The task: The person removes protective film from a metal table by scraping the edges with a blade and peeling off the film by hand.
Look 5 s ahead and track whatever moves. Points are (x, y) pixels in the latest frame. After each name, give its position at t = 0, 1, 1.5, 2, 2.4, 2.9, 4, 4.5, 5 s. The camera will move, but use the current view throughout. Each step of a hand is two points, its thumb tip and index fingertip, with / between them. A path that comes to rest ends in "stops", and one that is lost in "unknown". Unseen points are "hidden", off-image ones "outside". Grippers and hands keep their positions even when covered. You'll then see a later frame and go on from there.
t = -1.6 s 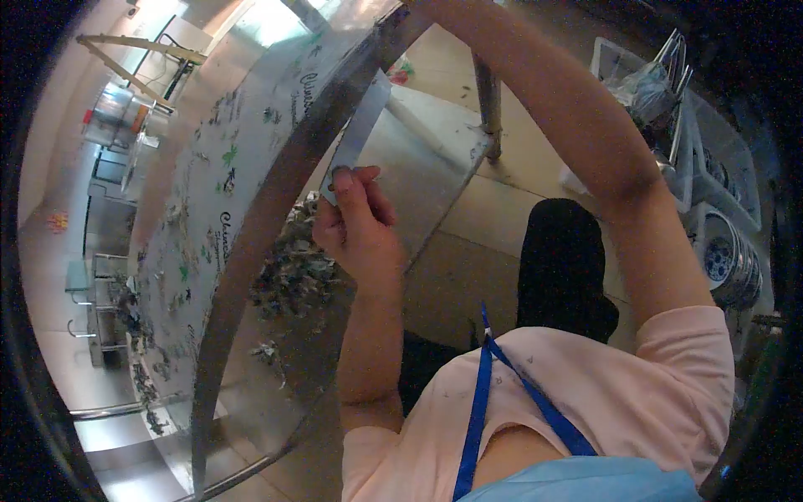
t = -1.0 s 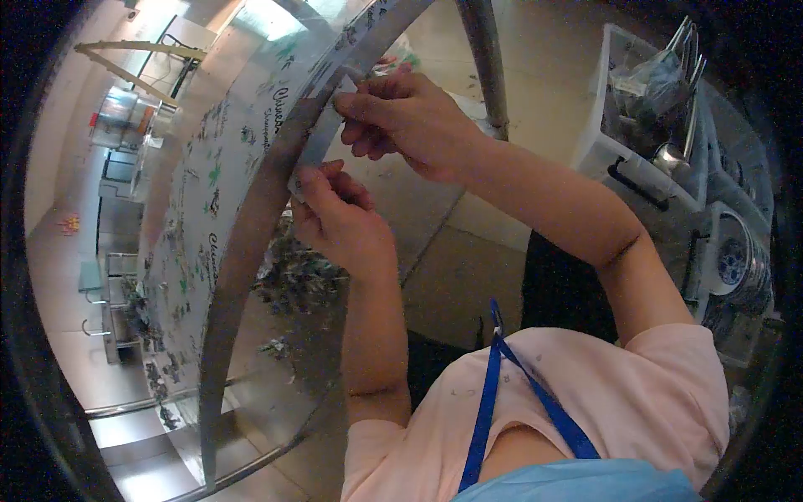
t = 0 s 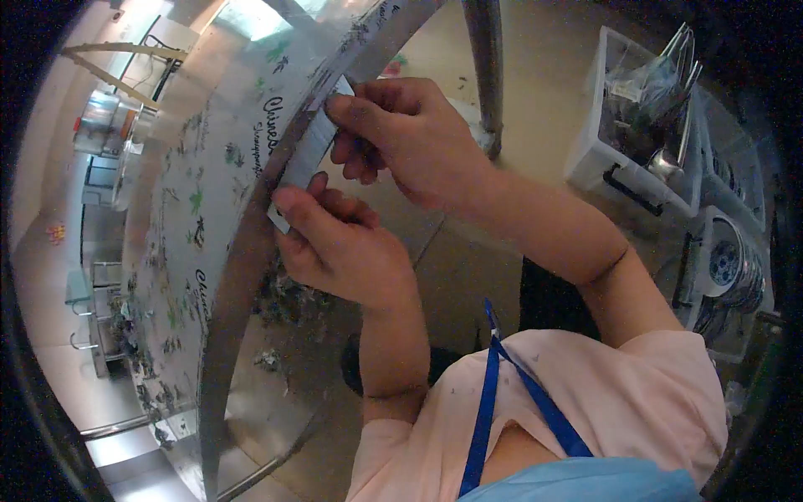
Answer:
flat metal scraper blade: (310, 153) (319, 137) (323, 137) (321, 151) (294, 156) (317, 233) (375, 91) (429, 82) (344, 104)
left hand: (273, 190)/(318, 183) (290, 190)/(332, 182) (314, 188)/(348, 175) (303, 196)/(341, 193) (280, 209)/(329, 199) (287, 265)/(336, 274) (349, 113)/(388, 137) (397, 99)/(441, 137) (315, 119)/(356, 151)
right hand: (336, 101)/(332, 129) (330, 94)/(355, 126) (332, 99)/(352, 114) (338, 108)/(356, 140) (303, 98)/(321, 137) (296, 130)/(277, 85) outside outside outside

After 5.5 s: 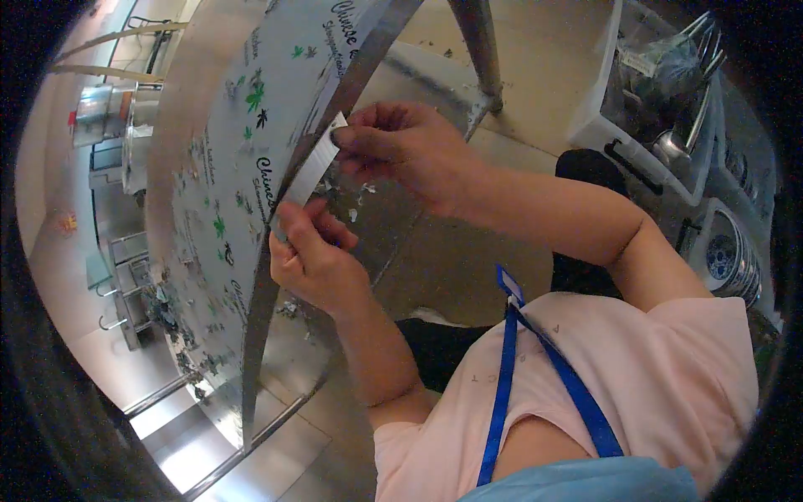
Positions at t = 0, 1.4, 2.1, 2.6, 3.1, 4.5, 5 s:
flat metal scraper blade: (310, 173) (296, 178) (285, 191) (268, 181) (276, 173) (286, 104) (270, 175)
left hand: (281, 204)/(319, 208) (264, 213)/(293, 217) (261, 225)/(284, 235) (249, 188)/(267, 201) (262, 177)/(267, 187) (291, 92)/(290, 112) (275, 172)/(274, 198)
right hand: (344, 129)/(347, 141) (323, 132)/(332, 139) (321, 146)/(324, 156) (316, 141)/(309, 163) (318, 136)/(309, 158) (346, 88)/(332, 109) (324, 147)/(317, 167)

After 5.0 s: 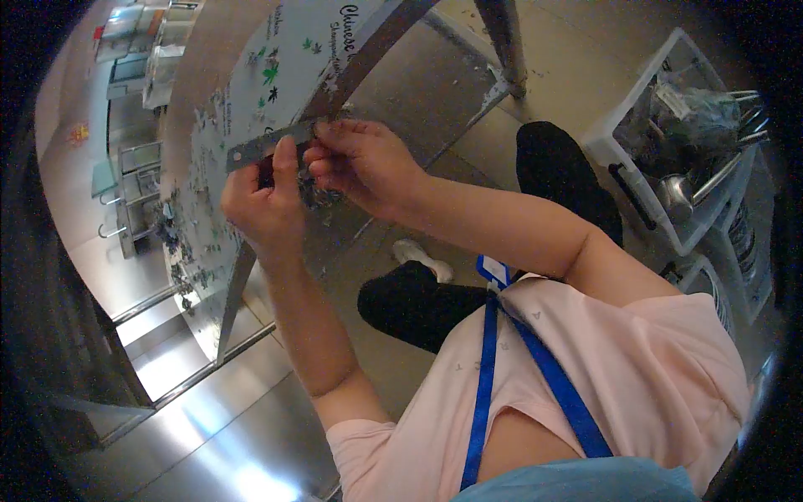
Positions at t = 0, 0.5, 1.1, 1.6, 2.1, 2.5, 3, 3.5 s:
flat metal scraper blade: (279, 142) (287, 113) (301, 92) (309, 65) (296, 124) (295, 106) (299, 96) (311, 69)
left hand: (282, 141)/(279, 158) (291, 108)/(291, 126) (304, 83)/(308, 109) (324, 51)/(319, 70) (297, 111)/(298, 129) (297, 95)/(304, 113) (305, 84)/(311, 103) (315, 59)/(316, 78)
right hand: (325, 125)/(317, 139) (341, 95)/(329, 108) (355, 76)/(339, 92) (367, 64)/(350, 79) (343, 102)/(333, 118) (345, 88)/(334, 102) (352, 76)/(340, 93) (367, 55)/(352, 73)

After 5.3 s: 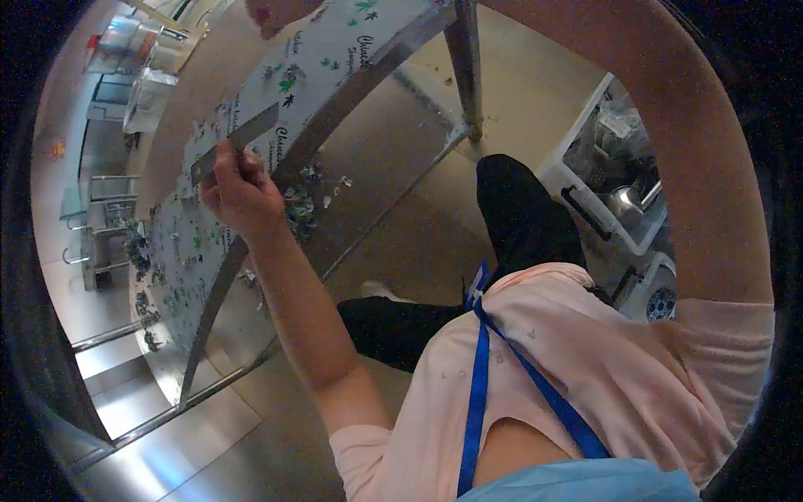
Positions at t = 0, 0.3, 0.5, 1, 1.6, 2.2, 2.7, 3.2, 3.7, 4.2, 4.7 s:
flat metal scraper blade: hidden (263, 136) (323, 100) (336, 88) (327, 93) (335, 82) (349, 66) (348, 65) (333, 77) (344, 67) (346, 65)

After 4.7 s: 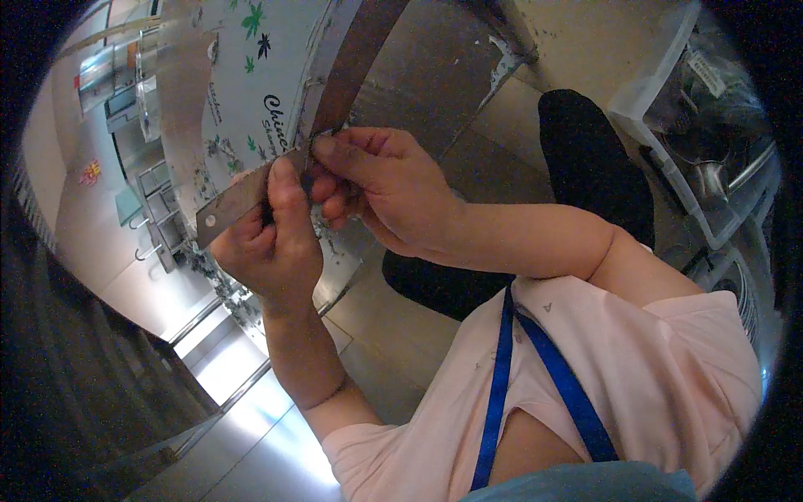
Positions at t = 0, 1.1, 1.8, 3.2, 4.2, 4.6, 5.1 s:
flat metal scraper blade: (263, 183) (274, 140) (268, 170) (270, 168) (236, 155) (213, 159) (190, 186)
left hand: (281, 166)/(297, 174) (295, 130)/(307, 136) (278, 159)/(300, 188) (280, 162)/(296, 169) (228, 139)/(276, 165) (188, 173)/(217, 171) (174, 197)/(210, 207)
right hand: (327, 138)/(314, 165) (345, 116)/(330, 144) (332, 143)/(323, 163) (332, 128)/(321, 144) (331, 110)/(324, 122) (119, 103)/(168, 79) unknown

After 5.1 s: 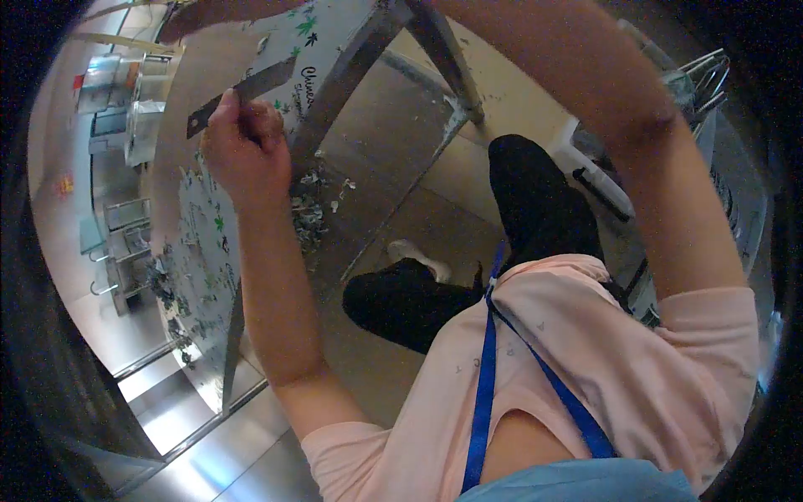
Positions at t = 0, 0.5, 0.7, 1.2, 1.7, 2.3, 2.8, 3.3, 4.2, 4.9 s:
flat metal scraper blade: (241, 94) (304, 102) (312, 98) (293, 97) (288, 93) (294, 102) (297, 97) (303, 86) (315, 64) (307, 79)
left hand: (223, 100)/(247, 117) (306, 98)/(311, 120) (320, 94)/(313, 119) (304, 89)/(309, 120) (295, 80)/(306, 102) (300, 95)/(309, 122) (309, 83)/(315, 113) (314, 71)/(318, 100) (327, 52)/(330, 78) (316, 63)/(321, 90)
right hand: (172, 6)/outside (357, 100)/(348, 109) (359, 100)/(352, 108) (343, 91)/(336, 101) (344, 83)/(336, 98) (345, 89)/(335, 100) (346, 80)/(343, 95) (352, 69)/(348, 84) (364, 58)/(359, 72) (349, 70)/(345, 87)

